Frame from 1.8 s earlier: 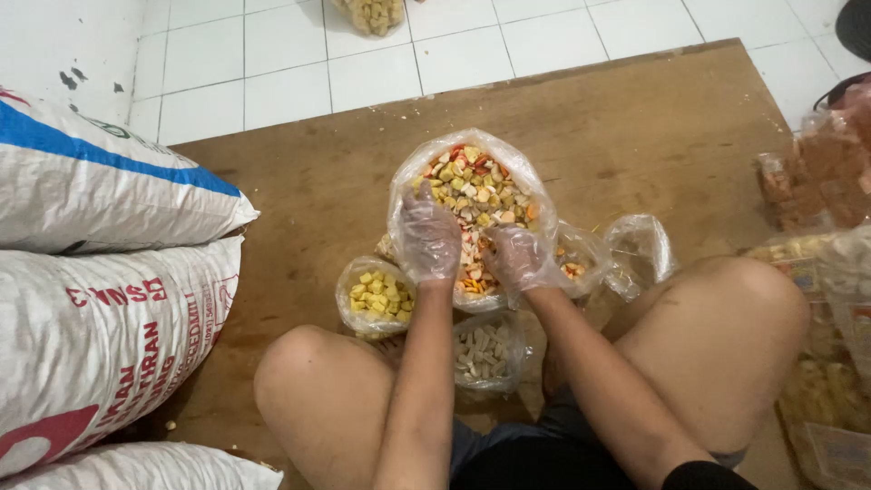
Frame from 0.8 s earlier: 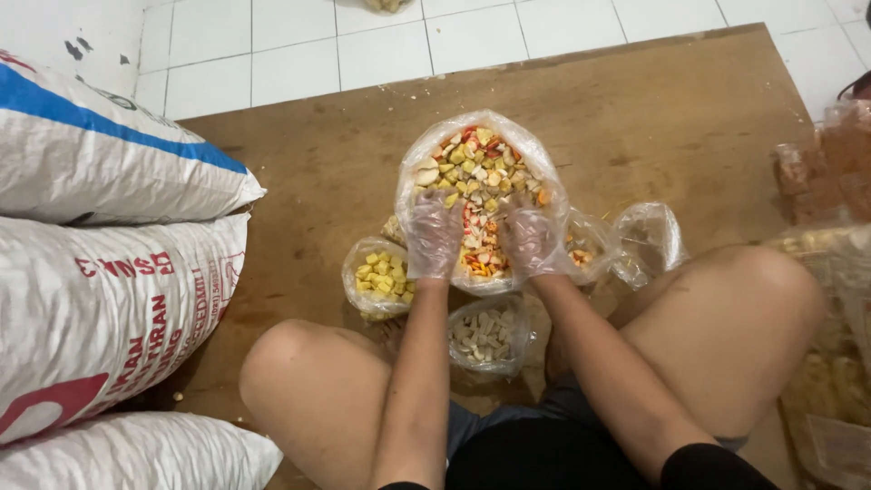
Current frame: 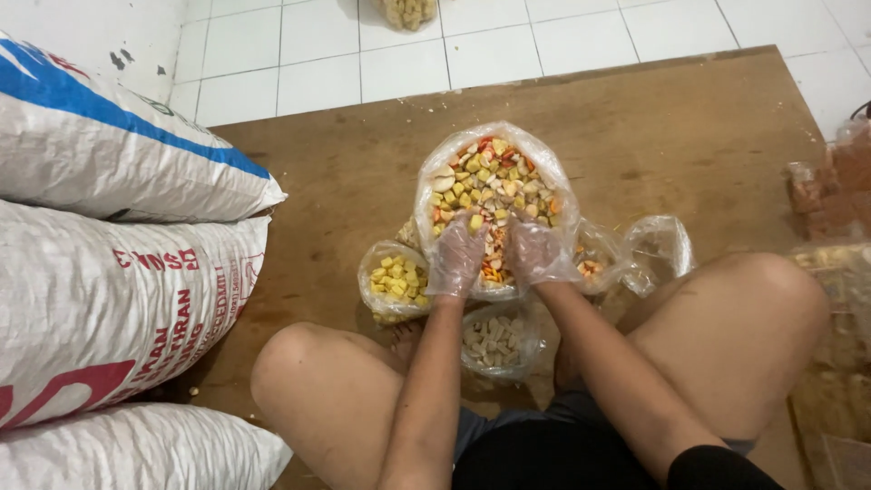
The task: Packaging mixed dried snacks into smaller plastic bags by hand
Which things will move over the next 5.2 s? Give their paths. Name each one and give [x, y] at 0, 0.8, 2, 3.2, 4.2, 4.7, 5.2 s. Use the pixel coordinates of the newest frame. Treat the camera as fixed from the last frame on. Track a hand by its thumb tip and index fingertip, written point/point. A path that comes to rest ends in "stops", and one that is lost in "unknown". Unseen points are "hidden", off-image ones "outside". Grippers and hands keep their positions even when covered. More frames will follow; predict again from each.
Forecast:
yellow snack cube: [476, 220] [329, 330] stops
large cream cracker slice: [442, 182] [442, 182] [442, 182] [446, 178] [505, 337] hidden hidden
left hand: [486, 226]/[476, 214] [435, 206]/[430, 194] [439, 221]/[424, 223] [434, 200]/[450, 174] [500, 282]/[501, 282] [459, 235]/[468, 239] [478, 246]/[468, 252]
right hand: [501, 226]/[508, 211] [503, 199]/[511, 175] [499, 293]/[496, 292] [499, 243]/[504, 235] [514, 224]/[509, 214] [497, 296]/[495, 295] [506, 239]/[509, 230]

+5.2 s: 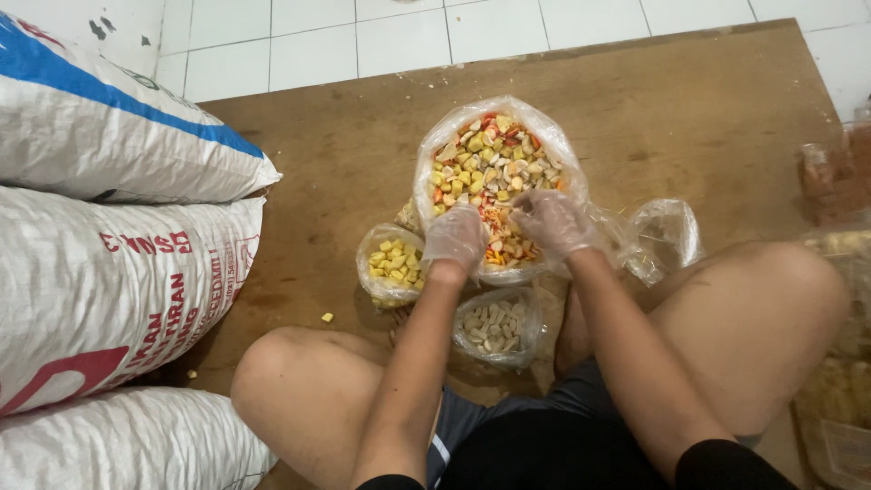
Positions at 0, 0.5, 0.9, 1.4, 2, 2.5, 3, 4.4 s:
left hand: [480, 231]/[470, 236] [477, 222]/[472, 228] [484, 222]/[472, 226] [482, 210]/[477, 211] [594, 189]/[582, 188] [623, 202]/[614, 201] [552, 184]/[548, 181] [488, 218]/[485, 224]
right hand: [509, 222]/[512, 214] [492, 230]/[491, 222] [493, 231]/[498, 223] [501, 224]/[507, 217] [605, 186]/[609, 171] [652, 198]/[653, 192] [623, 182]/[620, 178] [492, 216]/[501, 215]

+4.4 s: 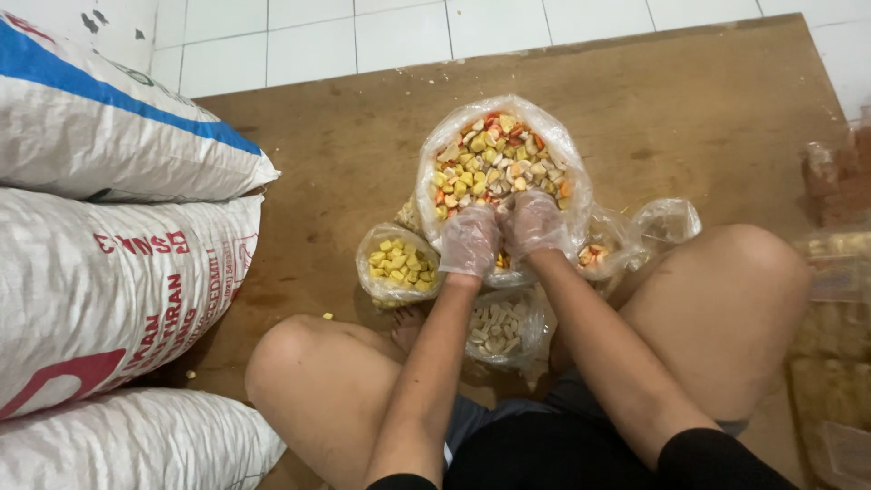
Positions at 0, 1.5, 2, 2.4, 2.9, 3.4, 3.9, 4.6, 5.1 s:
left hand: [492, 220]/[489, 226] [604, 203]/[605, 205] [628, 220]/[628, 215] [524, 196]/[522, 195] [470, 212]/[469, 209] [473, 198]/[470, 187] [482, 279]/[480, 274] [512, 282]/[504, 282] [491, 222]/[488, 229]
right hand: [497, 217]/[505, 216] [627, 221]/[629, 227] [641, 213]/[637, 224] [559, 223]/[561, 212] [523, 238]/[525, 234] [500, 216]/[508, 208] [465, 204]/[470, 188] [428, 238]/[419, 212] [518, 211]/[524, 197]

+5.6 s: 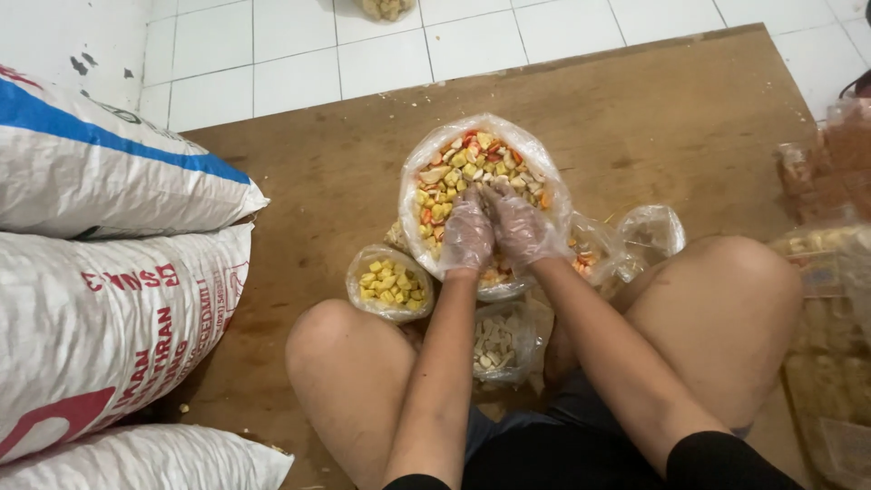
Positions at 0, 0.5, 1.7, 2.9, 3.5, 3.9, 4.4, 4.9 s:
left hand: [476, 209]/[472, 192] [494, 215]/[491, 206] [479, 251]/[479, 243] [477, 250]/[473, 253] [501, 234]/[483, 221] [493, 237]/[489, 234] [494, 237]/[497, 237] [498, 238]/[500, 241]
right hand: [496, 228]/[477, 187] [478, 227]/[478, 221] [506, 214]/[506, 205] [498, 275]/[501, 275] [498, 259]/[503, 253] [499, 241]/[504, 237] [502, 197]/[507, 191] [512, 197]/[519, 185]

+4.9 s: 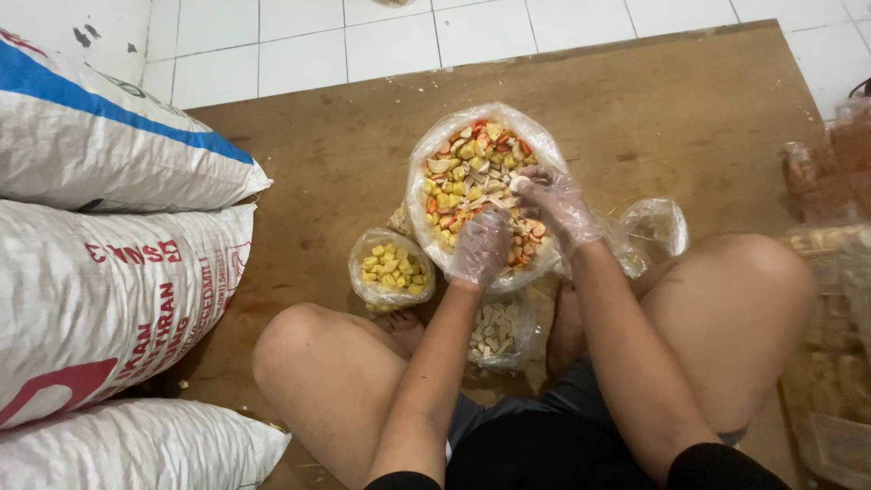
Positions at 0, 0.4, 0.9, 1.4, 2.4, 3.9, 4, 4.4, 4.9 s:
left hand: [501, 224]/[503, 227] [505, 219]/[500, 214] [490, 191]/[488, 183] [538, 258]/[537, 252] [464, 230]/[465, 229] [490, 245]/[481, 244] [507, 287]/[506, 291] [505, 297]/[495, 304] [448, 229]/[445, 234]
right hand: [517, 183]/[524, 172] [518, 183]/[526, 174] [520, 186]/[525, 172] [544, 176]/[547, 164] [513, 231]/[510, 221] [486, 233]/[488, 226] [487, 231]/[489, 222] [494, 218]/[495, 215] [489, 308]/[481, 306]

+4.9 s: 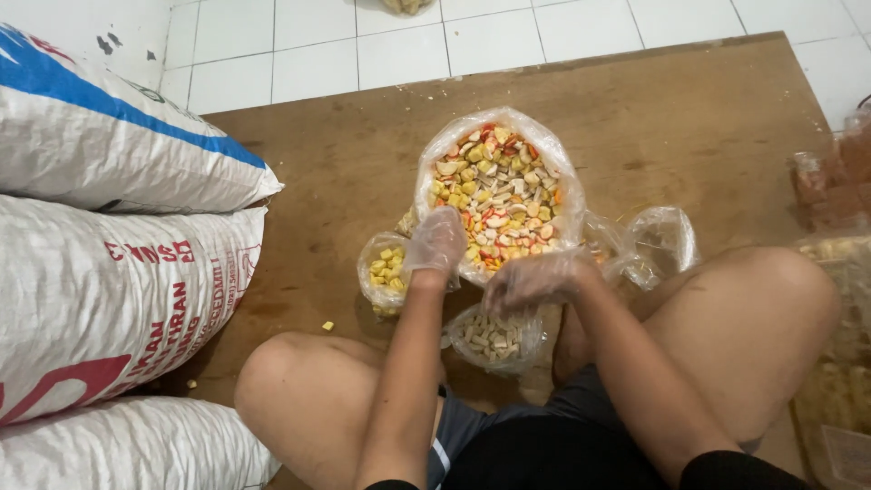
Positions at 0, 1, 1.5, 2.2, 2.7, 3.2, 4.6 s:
red-rimmed cracker: hidden [463, 218] [452, 204] [462, 206] [565, 185] hidden hidden
orange cracker: hidden hidden hidden [482, 214] [609, 178] hidden hidden
left hand: [457, 235]/[454, 239] [459, 217]/[450, 221] [459, 202]/[455, 209] [461, 201]/[459, 206] [564, 182]/[554, 191] [577, 185]/[566, 185] [473, 208]/[471, 219]
right hand: [497, 313]/[490, 311] [469, 230]/[471, 217] [469, 225]/[477, 225] [486, 218]/[486, 216] [614, 179]/[613, 181] [636, 220]/[639, 224] [518, 221]/[522, 215]

